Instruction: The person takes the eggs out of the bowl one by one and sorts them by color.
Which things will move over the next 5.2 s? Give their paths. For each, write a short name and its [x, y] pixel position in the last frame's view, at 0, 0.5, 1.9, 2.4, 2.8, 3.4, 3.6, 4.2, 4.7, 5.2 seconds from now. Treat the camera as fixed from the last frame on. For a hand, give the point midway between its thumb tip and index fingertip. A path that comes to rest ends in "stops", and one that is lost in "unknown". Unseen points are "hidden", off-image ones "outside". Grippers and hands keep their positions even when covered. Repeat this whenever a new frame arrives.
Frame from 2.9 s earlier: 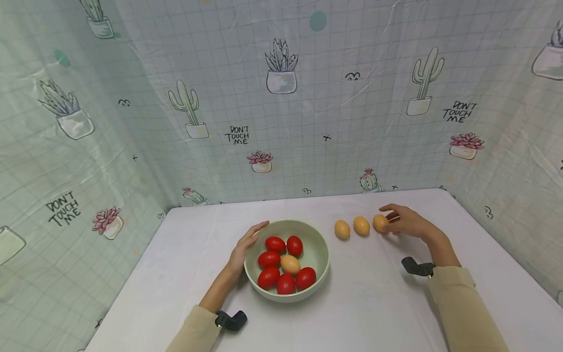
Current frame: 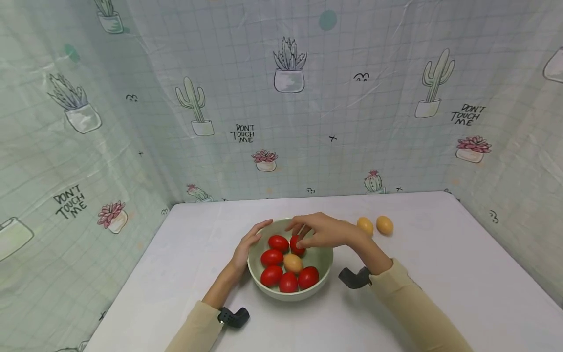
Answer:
yellow egg: [293, 263] [293, 263] [291, 263] [291, 256] [296, 244] [310, 235] [317, 230] [347, 220] [370, 218] [385, 217]
right hand: [290, 241] [282, 258] [285, 264] [283, 258] [288, 248] [304, 237] [311, 233] [342, 223] [364, 220] [378, 220]

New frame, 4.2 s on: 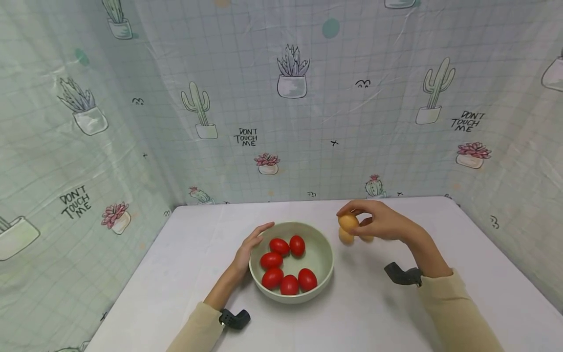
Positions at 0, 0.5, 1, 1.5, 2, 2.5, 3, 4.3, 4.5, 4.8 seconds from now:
yellow egg: [348, 223] [371, 221] [386, 221] [395, 219] [403, 218] [412, 220] [410, 224] [408, 229] stops
right hand: [343, 226] [365, 224] [379, 223] [387, 220] [395, 218] [404, 219] [407, 223] [405, 226] stops

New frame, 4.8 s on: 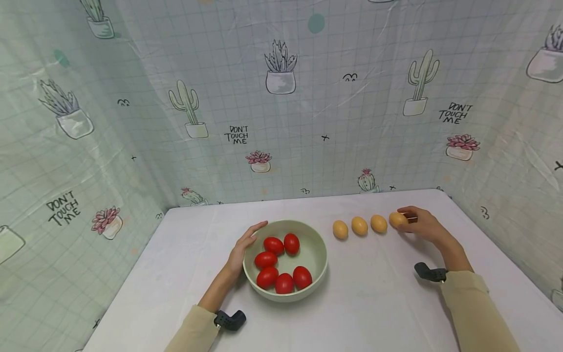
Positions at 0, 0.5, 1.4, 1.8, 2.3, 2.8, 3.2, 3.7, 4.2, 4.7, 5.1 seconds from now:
right hand: [397, 220] [398, 220] [404, 207] [396, 202] [382, 199] [373, 200] [365, 202] [345, 212] [308, 220] [284, 231] [279, 238]

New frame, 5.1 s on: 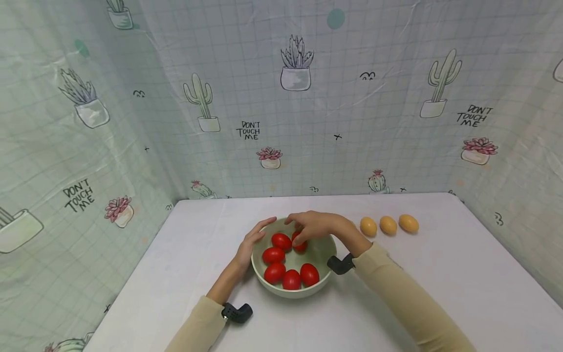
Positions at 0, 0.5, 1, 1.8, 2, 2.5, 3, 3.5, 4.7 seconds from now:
red egg: [300, 242] [302, 246] [300, 248] [302, 245] [302, 243] [303, 236] [310, 228] [328, 225] [358, 243]
right hand: [288, 236] [287, 245] [292, 249] [295, 249] [295, 247] [296, 239] [305, 231] [323, 227] [354, 244]

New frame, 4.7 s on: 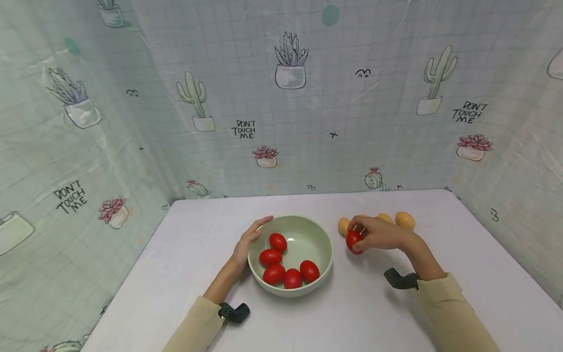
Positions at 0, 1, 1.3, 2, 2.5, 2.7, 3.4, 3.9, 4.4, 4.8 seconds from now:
right hand: [350, 242] [349, 251] [348, 252] [348, 254] [350, 254] [350, 254] [356, 243] [346, 229] [332, 225] [307, 217]

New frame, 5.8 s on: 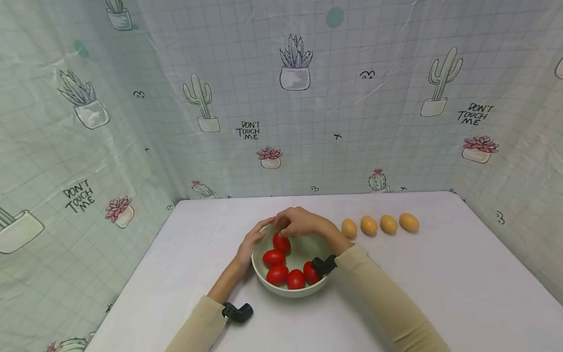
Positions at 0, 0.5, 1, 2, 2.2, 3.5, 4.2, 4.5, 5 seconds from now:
red egg: [281, 243] [281, 244] [282, 245] [284, 236] [286, 231] [343, 219] [376, 223] [383, 230] [383, 241]
right hand: [275, 234] [275, 247] [276, 251] [277, 240] [280, 235] [339, 221] [370, 225] [377, 233] [378, 243]

